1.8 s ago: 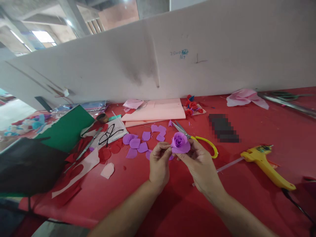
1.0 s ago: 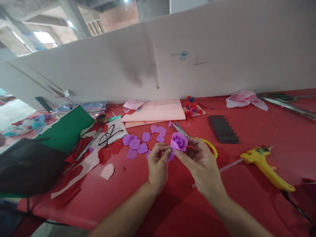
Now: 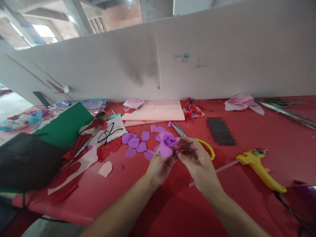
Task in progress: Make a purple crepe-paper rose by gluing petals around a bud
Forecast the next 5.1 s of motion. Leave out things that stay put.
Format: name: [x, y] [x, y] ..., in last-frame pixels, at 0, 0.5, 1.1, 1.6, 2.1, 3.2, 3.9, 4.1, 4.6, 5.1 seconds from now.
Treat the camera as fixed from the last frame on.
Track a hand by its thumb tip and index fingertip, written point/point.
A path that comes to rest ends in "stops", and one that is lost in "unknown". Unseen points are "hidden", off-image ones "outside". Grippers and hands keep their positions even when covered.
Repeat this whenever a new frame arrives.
purple crepe-paper rose: [168, 144] [170, 141] [168, 143] [170, 156] [168, 136] [172, 137] [173, 142] [176, 141] [182, 152] [143, 122]
left hand: [176, 151]/[172, 147] [177, 153]/[172, 153] [178, 159]/[174, 159] [178, 169]/[175, 164] [172, 150]/[173, 153] [173, 147]/[174, 151] [175, 149]/[178, 150] [175, 148]/[177, 150] [178, 152]/[179, 153] [146, 132]/[147, 134]
right hand: [178, 151]/[179, 140] [176, 150]/[182, 141] [176, 153]/[182, 143] [173, 168]/[171, 162] [183, 144]/[183, 145] [183, 145]/[180, 151] [186, 143]/[184, 145] [195, 141]/[190, 153] [199, 138]/[198, 147] [191, 142]/[192, 145]

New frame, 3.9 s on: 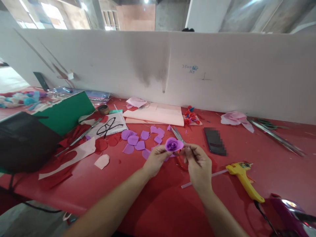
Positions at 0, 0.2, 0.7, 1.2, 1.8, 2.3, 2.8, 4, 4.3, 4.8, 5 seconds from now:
purple crepe-paper rose: [173, 144] [176, 144] [181, 154] [148, 121] [106, 115] [114, 115] [138, 126] [149, 135] [168, 144] [177, 150] [181, 154]
purple crepe-paper petal: hidden hidden hidden hidden hidden hidden [154, 133] [170, 160] [176, 174] [173, 180] [173, 182]
yellow hot glue gun: [242, 174] [242, 174] [242, 174] [242, 174] [242, 174] [242, 174] [242, 174] [242, 174] [242, 173] [251, 176] hidden
left hand: [174, 151]/[176, 152] [175, 150]/[176, 152] [177, 154]/[177, 155] [149, 131]/[150, 133] [112, 122]/[114, 123] [123, 122]/[123, 123] [154, 142]/[152, 136] [170, 155]/[167, 151] [180, 170]/[178, 170] [172, 176]/[176, 174] [172, 178]/[174, 174]
right hand: [186, 147]/[183, 148] [194, 146]/[188, 156] [198, 143]/[196, 152] [190, 146]/[190, 149] [144, 142]/[142, 141] [142, 134]/[142, 133] [158, 134]/[160, 132] [191, 173]/[189, 177] [233, 182]/[238, 170] [247, 184]/[251, 177] unknown

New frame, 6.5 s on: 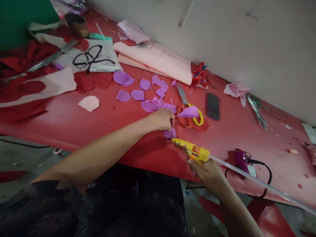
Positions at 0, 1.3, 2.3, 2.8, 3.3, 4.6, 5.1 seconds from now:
purple crepe-paper rose: [189, 113] [188, 112] [184, 97] [182, 77] [180, 90] [176, 96] [178, 98]
purple crepe-paper petal: [170, 134] [170, 134] [176, 123] [200, 101] [203, 97] [198, 98] [197, 98]
yellow hot glue gun: [193, 152] [208, 148] [221, 132] stops
left hand: [168, 130]/[172, 129] [167, 129]/[171, 127] [175, 117]/[175, 111] [180, 91]/[179, 100] [184, 98]/[179, 102] [183, 106]/[182, 104] [183, 107]/[181, 106]
right hand: [187, 158]/[194, 171] [201, 153]/[202, 160] [174, 114]/[171, 115] [208, 97]/[204, 98] [215, 97]/[212, 97] [205, 99]/[202, 101] [203, 99]/[200, 101]

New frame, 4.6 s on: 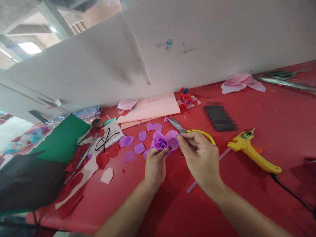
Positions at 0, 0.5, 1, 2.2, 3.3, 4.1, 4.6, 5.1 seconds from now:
purple crepe-paper rose: [159, 142] [162, 142] [164, 142] [162, 140] [166, 140] [165, 139] [167, 140] [168, 142]
right hand: [179, 137]/[179, 139] [176, 139]/[177, 140] [175, 139]/[176, 141] [174, 140]/[173, 139] [176, 139]/[176, 140] [168, 148]/[168, 145] [165, 148]/[168, 146] [165, 149]/[166, 147]

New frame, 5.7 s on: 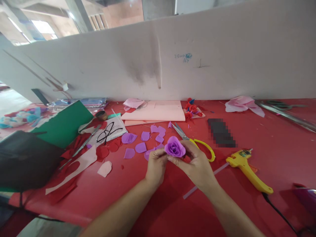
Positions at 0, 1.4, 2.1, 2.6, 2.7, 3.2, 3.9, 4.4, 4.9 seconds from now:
purple crepe-paper rose: [174, 147] [174, 143] [175, 143] [167, 133] [169, 134] [167, 134] [177, 140] [176, 140] [172, 137]
yellow hot glue gun: [244, 164] [244, 164] [244, 164] [240, 162] [241, 161] [266, 164] [210, 167] [208, 165] [239, 167]
left hand: [175, 153]/[177, 151] [174, 150]/[173, 147] [173, 151]/[174, 147] [168, 145]/[167, 143] [169, 145]/[167, 143] [168, 146]/[168, 145] [174, 151]/[175, 151] [174, 151]/[174, 150] [171, 148]/[172, 148]
right hand: [170, 156]/[172, 146] [180, 147]/[178, 147] [171, 152]/[173, 144] [241, 167]/[243, 158] [245, 172]/[246, 163] [250, 165]/[253, 167] [207, 173]/[207, 178] [204, 170]/[209, 178] [230, 169]/[237, 175]

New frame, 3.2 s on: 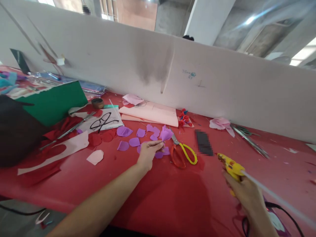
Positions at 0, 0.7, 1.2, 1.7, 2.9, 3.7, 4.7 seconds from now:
purple crepe-paper rose: [166, 134] [173, 141] [173, 140] [170, 137] [164, 132] [172, 139] [173, 140]
yellow hot glue gun: [232, 169] [199, 163] [198, 162] [216, 168] stops
left hand: [166, 143]/[165, 143] [169, 149]/[169, 149] [169, 149]/[169, 148] [168, 146]/[168, 146] [163, 142]/[162, 142] [170, 149]/[168, 149] [171, 150]/[168, 149]
right hand: [222, 169]/[223, 171] [194, 169]/[191, 174] [192, 167]/[193, 175] [209, 170]/[212, 176] [170, 144]/[169, 145] [173, 145]/[178, 146] [180, 143]/[182, 145]

